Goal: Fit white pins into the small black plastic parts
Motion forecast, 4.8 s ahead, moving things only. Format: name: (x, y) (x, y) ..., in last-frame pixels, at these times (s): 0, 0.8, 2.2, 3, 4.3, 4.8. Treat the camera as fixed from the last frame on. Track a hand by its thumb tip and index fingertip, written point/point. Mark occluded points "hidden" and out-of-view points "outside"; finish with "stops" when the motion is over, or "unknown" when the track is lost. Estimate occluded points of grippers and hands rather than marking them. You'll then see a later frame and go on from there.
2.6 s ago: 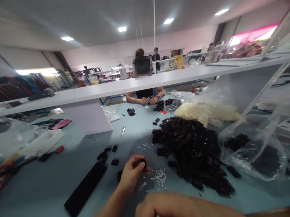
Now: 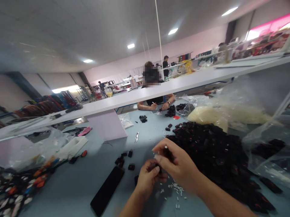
right hand: (159, 158)/(155, 156) (168, 166)/(164, 164) stops

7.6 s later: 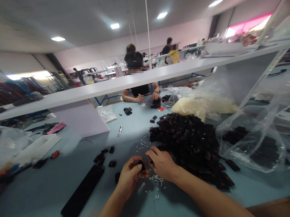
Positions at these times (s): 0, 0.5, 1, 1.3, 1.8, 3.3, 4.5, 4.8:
thin black hand tool: hidden hidden hidden hidden (151, 162) (152, 159) (152, 155) (153, 155)
left hand: (143, 165)/(142, 160) (143, 164)/(142, 160) (141, 163)/(141, 159) (141, 163)/(140, 159) (139, 160)/(138, 154) (141, 162)/(139, 157) stops
right hand: (152, 161)/(147, 156) (153, 161)/(146, 156) (145, 165)/(144, 159) (144, 167)/(148, 161) (146, 162)/(147, 162) (146, 160)/(144, 161) (146, 158)/(145, 159) (146, 158)/(144, 159)

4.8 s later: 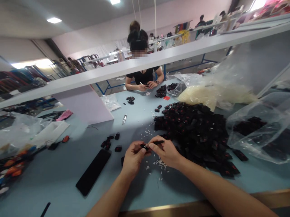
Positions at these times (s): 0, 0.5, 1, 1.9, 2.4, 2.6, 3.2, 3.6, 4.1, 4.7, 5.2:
small black plastic part: (118, 149) (118, 149) (118, 149) (118, 149) (118, 149) (118, 149) (118, 149) (124, 148) (133, 147) (138, 148) (141, 147)
thin black hand tool: (157, 142) (156, 144) (156, 145) (156, 145) (169, 126) (169, 127) (170, 128) (169, 129) (170, 130) (166, 138) hidden
left hand: (145, 149)/(142, 144) (146, 150)/(144, 145) (146, 150)/(143, 145) (144, 148)/(143, 143) (144, 146)/(143, 143) (144, 146)/(143, 143) (137, 145)/(137, 142) (123, 148)/(125, 145) (130, 139)/(135, 143) (137, 142)/(138, 142) (140, 144)/(140, 139)
right hand: (150, 145)/(149, 146) (149, 146)/(148, 148) (150, 147)/(147, 148) (148, 147)/(149, 149) (166, 125)/(165, 121) (165, 126)/(165, 121) (163, 130)/(165, 124) (162, 133)/(163, 126) (163, 129)/(161, 127) (159, 132)/(158, 146) (155, 154)/(155, 153)

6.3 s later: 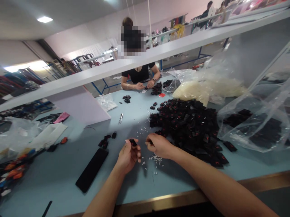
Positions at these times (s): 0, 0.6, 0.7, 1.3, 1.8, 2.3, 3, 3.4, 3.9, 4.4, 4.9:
small black plastic part: (133, 143) (142, 147) stops
left hand: (129, 139)/(137, 141) (141, 147)/(141, 145) stops

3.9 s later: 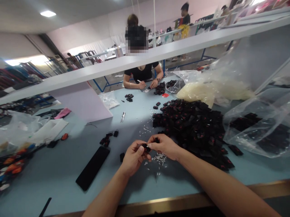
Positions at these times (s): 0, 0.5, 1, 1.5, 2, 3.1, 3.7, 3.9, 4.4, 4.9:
small black plastic part: (146, 148) (146, 148) (146, 148) (146, 148) (137, 141) (140, 143) (143, 146) (143, 146) (144, 147) (145, 148)
left hand: (144, 147)/(145, 145) (144, 147)/(145, 145) (145, 147)/(146, 145) (145, 146)/(146, 144) (135, 138)/(136, 138) (138, 141)/(140, 140) (141, 143)/(143, 142) (141, 144)/(143, 142) (143, 146)/(145, 143) (144, 146)/(146, 142)
right hand: (147, 145)/(149, 146) (148, 145)/(148, 147) (149, 146)/(148, 148) (149, 145)/(148, 147) (146, 160)/(147, 158) (153, 145)/(149, 143) (147, 143)/(147, 146) (147, 144)/(147, 148) (147, 146)/(148, 148) (146, 148)/(150, 146)

